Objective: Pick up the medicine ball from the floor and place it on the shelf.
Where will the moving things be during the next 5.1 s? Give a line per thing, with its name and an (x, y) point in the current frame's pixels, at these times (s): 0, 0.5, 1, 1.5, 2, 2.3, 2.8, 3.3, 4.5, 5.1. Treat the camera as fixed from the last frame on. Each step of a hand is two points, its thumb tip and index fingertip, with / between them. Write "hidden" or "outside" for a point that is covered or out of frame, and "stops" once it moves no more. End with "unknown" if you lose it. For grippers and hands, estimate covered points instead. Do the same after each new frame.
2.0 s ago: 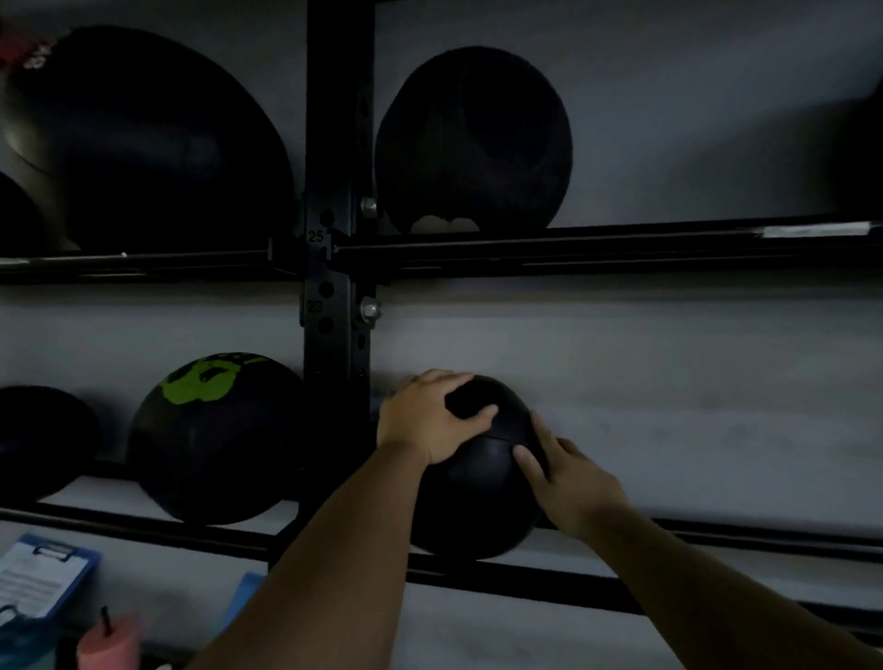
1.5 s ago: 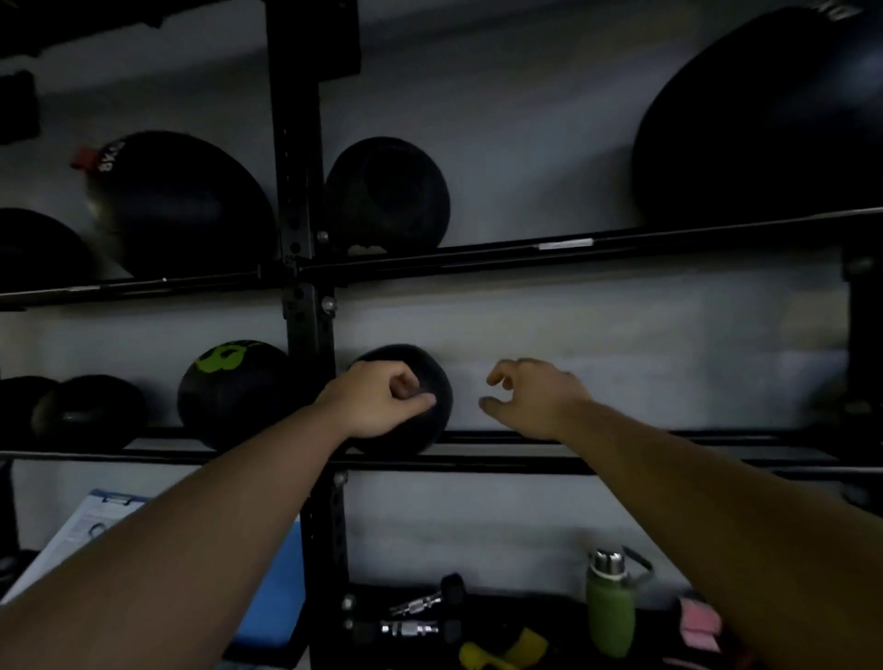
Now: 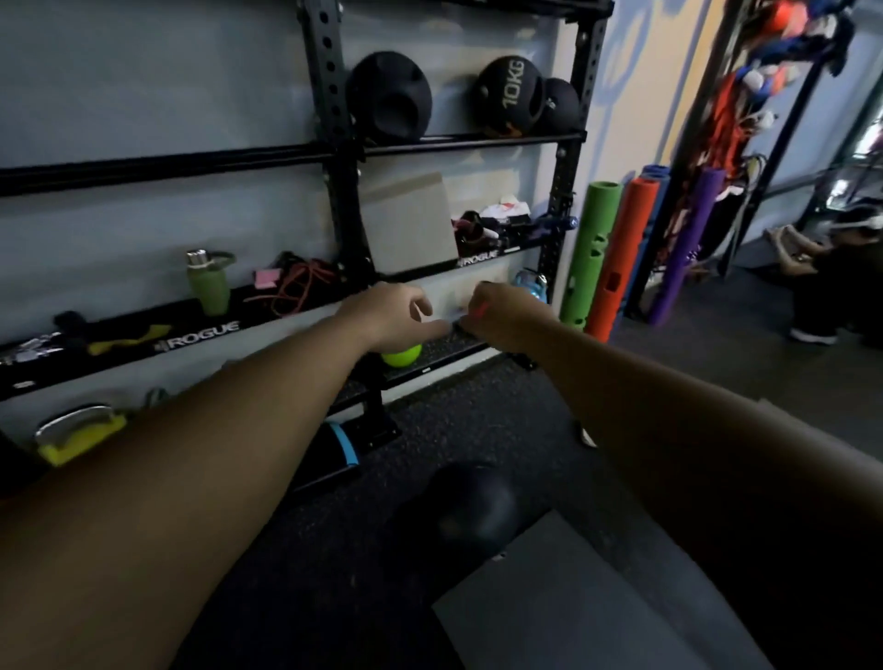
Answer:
large black medicine ball: (469, 508) (469, 508) (469, 508) (469, 508) (473, 500) (474, 501) (474, 502) (434, 441) (256, 40) (113, 65)
left hand: (460, 325)/(433, 321) (534, 396)/(506, 389) (476, 388)/(458, 390) (450, 426)/(437, 438) (440, 471)/(430, 487) (436, 474)/(431, 490) (435, 478)/(431, 498) (388, 424)/(377, 440) outside (54, 14)/outside
right hand: (457, 322)/(472, 317) (549, 400)/(548, 393) (494, 404)/(495, 396) (476, 441)/(481, 434) (476, 455)/(481, 459) (477, 456)/(479, 459) (477, 459)/(479, 459) (441, 408)/(439, 397) outside outside

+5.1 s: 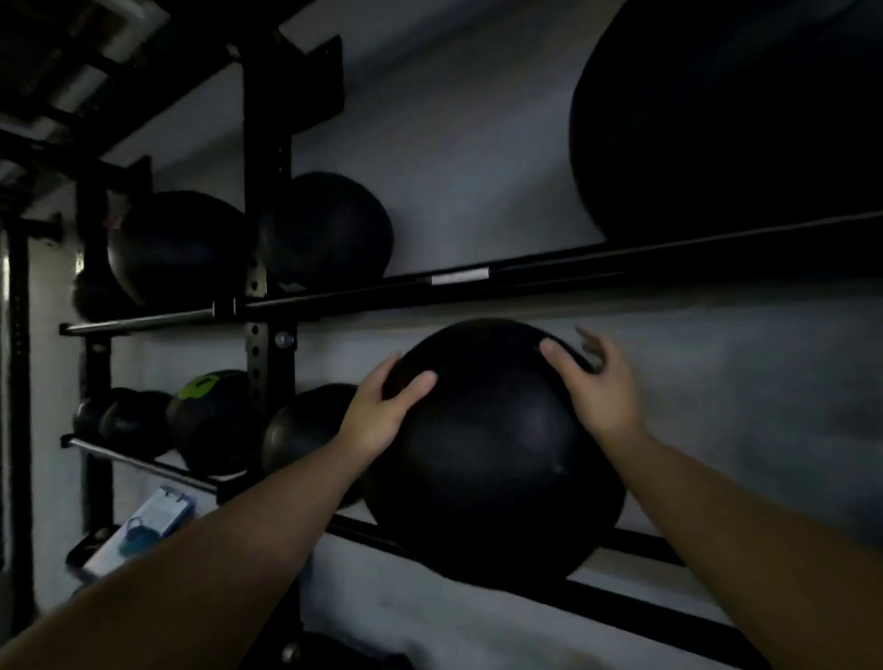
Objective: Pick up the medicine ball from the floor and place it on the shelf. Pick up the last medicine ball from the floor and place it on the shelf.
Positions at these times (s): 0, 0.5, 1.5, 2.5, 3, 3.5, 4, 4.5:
large black medicine ball: (493, 453) (456, 441) (433, 435) stops
left hand: (450, 384)/(424, 357) (402, 392)/(386, 358) (58, 586)/(96, 525) unknown
right hand: (537, 343)/(557, 332) (429, 330)/(440, 336) (255, 537)/(314, 487) unknown

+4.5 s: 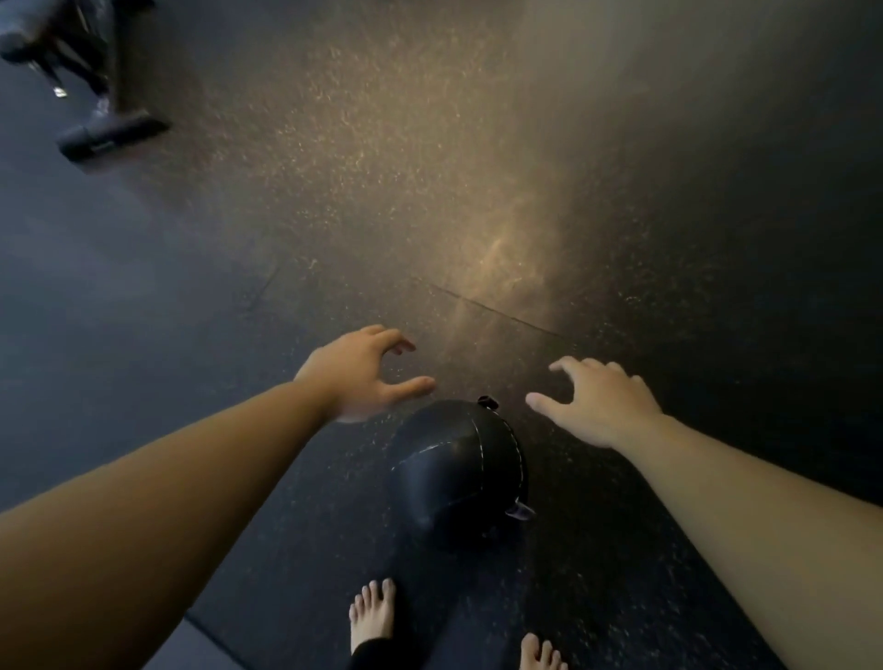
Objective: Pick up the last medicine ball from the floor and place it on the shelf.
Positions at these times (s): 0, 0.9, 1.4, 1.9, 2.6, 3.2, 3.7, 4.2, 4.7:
black medicine ball with loop tabs: (457, 472) (456, 476) (515, 234) hidden hidden hidden hidden hidden hidden
left hand: (437, 381)/(413, 347) (423, 419)/(419, 424) (443, 129)/(438, 147) unknown
right hand: (526, 393)/(549, 365) (483, 430)/(505, 420) (626, 141)/(646, 133) unknown

